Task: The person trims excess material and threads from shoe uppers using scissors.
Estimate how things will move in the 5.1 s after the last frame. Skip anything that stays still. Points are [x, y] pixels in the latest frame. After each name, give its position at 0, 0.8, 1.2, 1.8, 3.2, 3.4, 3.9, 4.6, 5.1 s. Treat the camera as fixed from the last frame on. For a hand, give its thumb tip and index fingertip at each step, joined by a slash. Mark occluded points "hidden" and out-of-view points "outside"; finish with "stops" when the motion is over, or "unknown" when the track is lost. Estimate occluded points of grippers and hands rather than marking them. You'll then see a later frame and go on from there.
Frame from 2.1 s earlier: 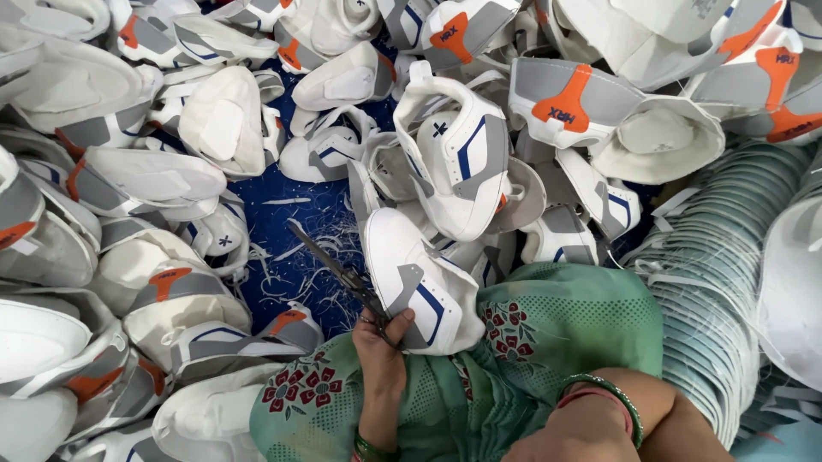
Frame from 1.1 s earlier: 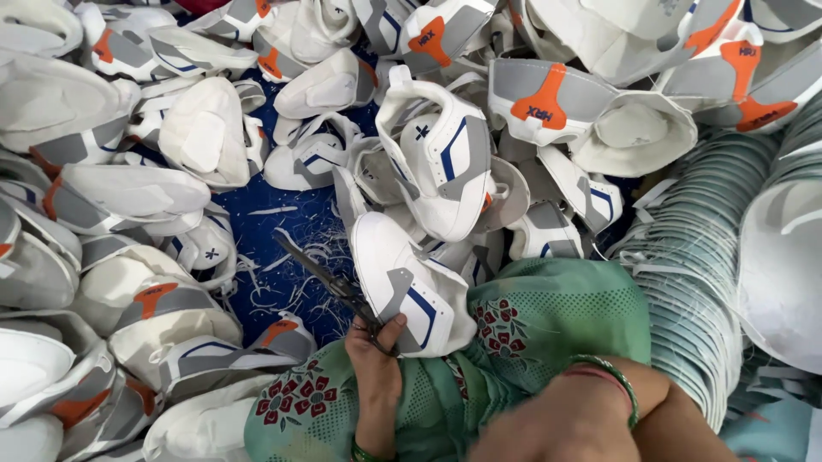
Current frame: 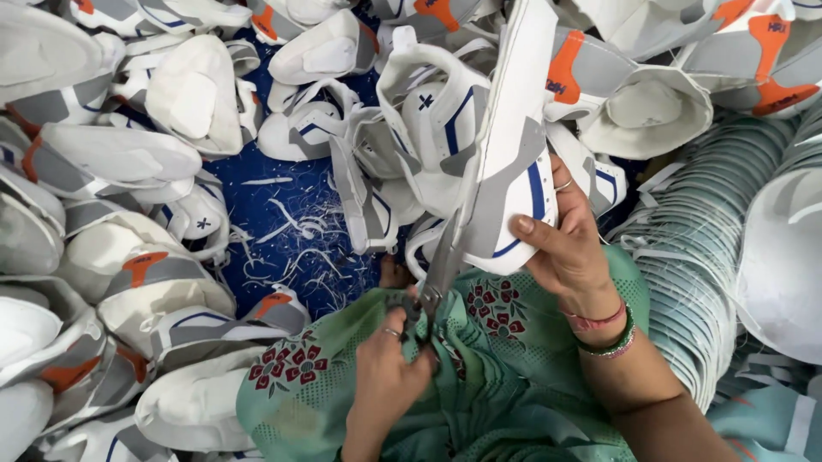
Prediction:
large metal scissors: [434, 285] [440, 305] [348, 293] [289, 301] [452, 321] [455, 322] [453, 320] [434, 296] [426, 310]
white and grey shoe upper with blue stripes and orange heel: [511, 148] [490, 157] [456, 180] [447, 209] [435, 209] [435, 208] [427, 213] [417, 202] [420, 188]
left hand: [425, 346]/[412, 308] [438, 371]/[432, 350] [422, 323]/[387, 287] [398, 309]/[378, 294] [430, 373]/[423, 332] [436, 372]/[431, 335] [452, 377]/[439, 352] [436, 377]/[437, 338] [421, 395]/[407, 358]
right hand: [519, 218]/[527, 155] [508, 214]/[504, 163] [476, 241]/[465, 187] [538, 209]/[506, 185] [544, 189]/[507, 173] [541, 199]/[503, 175] [516, 222]/[493, 183] [482, 258]/[476, 211] [471, 265]/[452, 202]

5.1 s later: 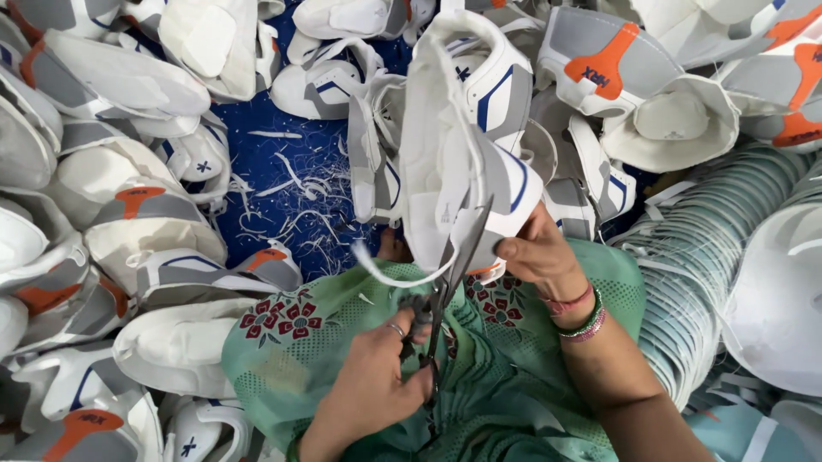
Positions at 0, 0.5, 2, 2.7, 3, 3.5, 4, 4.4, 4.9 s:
large metal scissors: [447, 285] [444, 294] [400, 293] [441, 299] [439, 303] [454, 316] [397, 334] [477, 362] [455, 349]
white and grey shoe upper with blue stripes and orange heel: [462, 160] [484, 140] [483, 148] [456, 179] [462, 169] [466, 184] [498, 241] [510, 242] [481, 236]
left hand: [430, 368]/[422, 330] [417, 383]/[422, 337] [392, 358]/[390, 325] [414, 371]/[411, 333] [414, 375]/[417, 331] [422, 401]/[424, 345] [414, 414]/[422, 382] [432, 434]/[432, 398] [432, 424]/[419, 376]
right hand: [501, 248]/[490, 181] [512, 251]/[517, 198] [541, 225]/[524, 168] [517, 247]/[498, 189] [510, 247]/[498, 186] [523, 265]/[509, 202] [557, 299]/[539, 252] [568, 314]/[545, 269] [519, 323]/[510, 274]

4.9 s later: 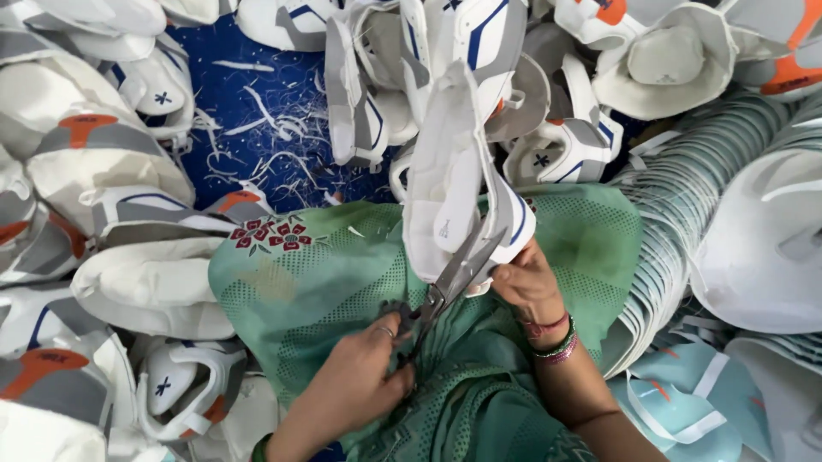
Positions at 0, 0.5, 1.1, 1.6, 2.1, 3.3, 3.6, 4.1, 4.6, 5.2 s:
large metal scissors: [435, 298] [439, 298] [414, 285] [305, 204] [370, 223] [430, 305] [432, 299] [425, 303] [430, 293] [415, 289]
white and grey shoe upper with blue stripes and orange heel: [465, 182] [475, 175] [497, 162] [476, 209] [488, 179] [471, 191] [452, 205] [453, 206] [466, 195] [460, 193]
left hand: [411, 370]/[398, 324] [405, 379]/[402, 347] [406, 358]/[413, 338] [381, 259]/[345, 246] [400, 252]/[405, 253] [395, 372]/[388, 340] [401, 376]/[393, 331] [390, 374]/[381, 330] [400, 370]/[390, 330] [385, 355]/[380, 338]
right hand: [501, 272]/[494, 222] [494, 273]/[493, 221] [479, 263]/[478, 227] [559, 219]/[529, 220] [488, 249]/[492, 219] [514, 242]/[515, 206] [493, 264]/[493, 231] [500, 259]/[501, 223] [488, 259]/[492, 238] [467, 262]/[469, 244]

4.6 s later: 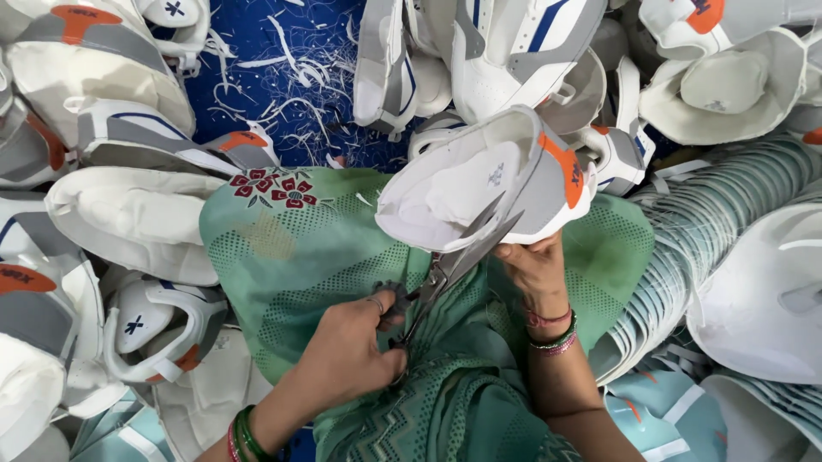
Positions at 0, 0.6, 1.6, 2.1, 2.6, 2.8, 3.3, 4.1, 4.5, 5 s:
large metal scissors: [438, 276] [421, 269] [372, 224] [453, 277] [441, 285] [444, 292] [434, 281] [429, 279] [426, 273] [405, 266]
white and grey shoe upper with blue stripes and orange heel: [488, 182] [481, 179] [508, 179] [522, 166] [505, 172] [498, 178] [478, 192] [469, 202] [471, 205] [464, 208]
left hand: [396, 349]/[391, 307] [380, 331]/[378, 313] [413, 286]/[400, 261] [423, 355]/[442, 317] [419, 357]/[443, 323] [433, 364]/[450, 328] [435, 365]/[453, 317] [431, 354]/[443, 319] [431, 349]/[442, 319] [403, 350]/[418, 315]
right hand: [498, 251]/[506, 231] [475, 250]/[480, 233] [511, 222]/[507, 183] [527, 213]/[526, 165] [502, 231]/[505, 177] [503, 234]/[500, 180] [477, 249]/[477, 199] [464, 256]/[467, 213] [464, 257]/[465, 219] [462, 266]/[458, 236]

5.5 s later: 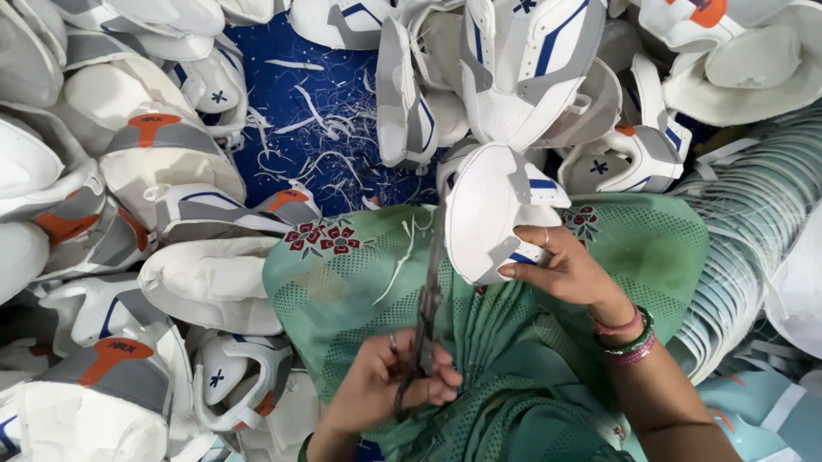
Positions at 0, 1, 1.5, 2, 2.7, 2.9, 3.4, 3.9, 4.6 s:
large metal scissors: [429, 298] [425, 315] [441, 309] [456, 307] [454, 305] [453, 296] [441, 272] [388, 257] [313, 230]
white and grey shoe upper with blue stripes and orange heel: [498, 216] [521, 105] [525, 128] [531, 126] [518, 161] [512, 165] [541, 164] [511, 235] [464, 207]
left hand: [430, 395]/[444, 358] [434, 359]/[446, 336] [463, 380]/[464, 355] [470, 382]/[473, 362] [463, 390]/[473, 348] [466, 373]/[470, 347] [438, 338]/[415, 299] [448, 316]/[424, 283] [414, 266]/[392, 249]
right hand: [504, 274]/[497, 253] [512, 153]/[549, 75] [508, 168]/[545, 93] [514, 172]/[558, 103] [504, 226]/[533, 167] [499, 234]/[522, 176] [503, 240]/[534, 193] [536, 230]/[539, 188] [565, 196]/[500, 181]

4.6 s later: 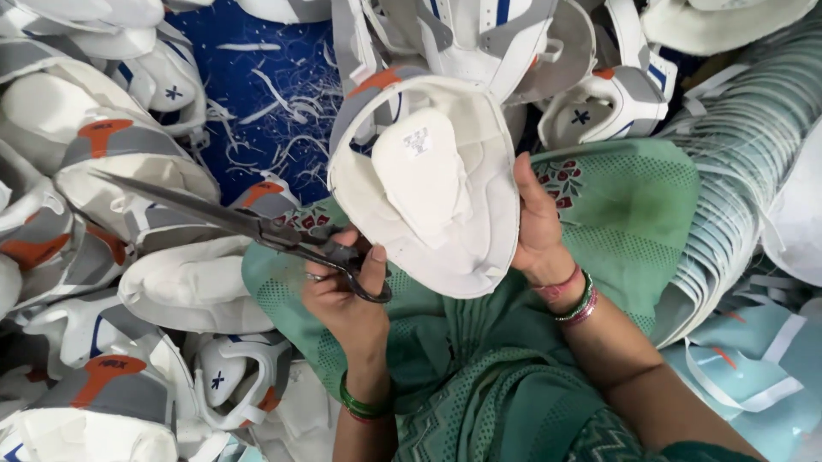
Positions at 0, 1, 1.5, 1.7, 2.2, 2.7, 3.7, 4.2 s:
large metal scissors: [263, 231] [299, 232] outside [222, 102] [284, 30] [278, 34] [282, 56] [371, 69]
left hand: [379, 252]/[352, 237] [362, 252]/[339, 275] outside [282, 146]/[272, 145] [355, 108]/[348, 93] [348, 115]/[339, 100] [339, 108]/[330, 111] [404, 148]/[401, 132]
right hand: [525, 155]/[460, 148] [496, 150]/[470, 145] [501, 141]/[486, 142] [417, 144]/[410, 127] [323, 92]/[313, 80] [291, 109]/[279, 91] unknown

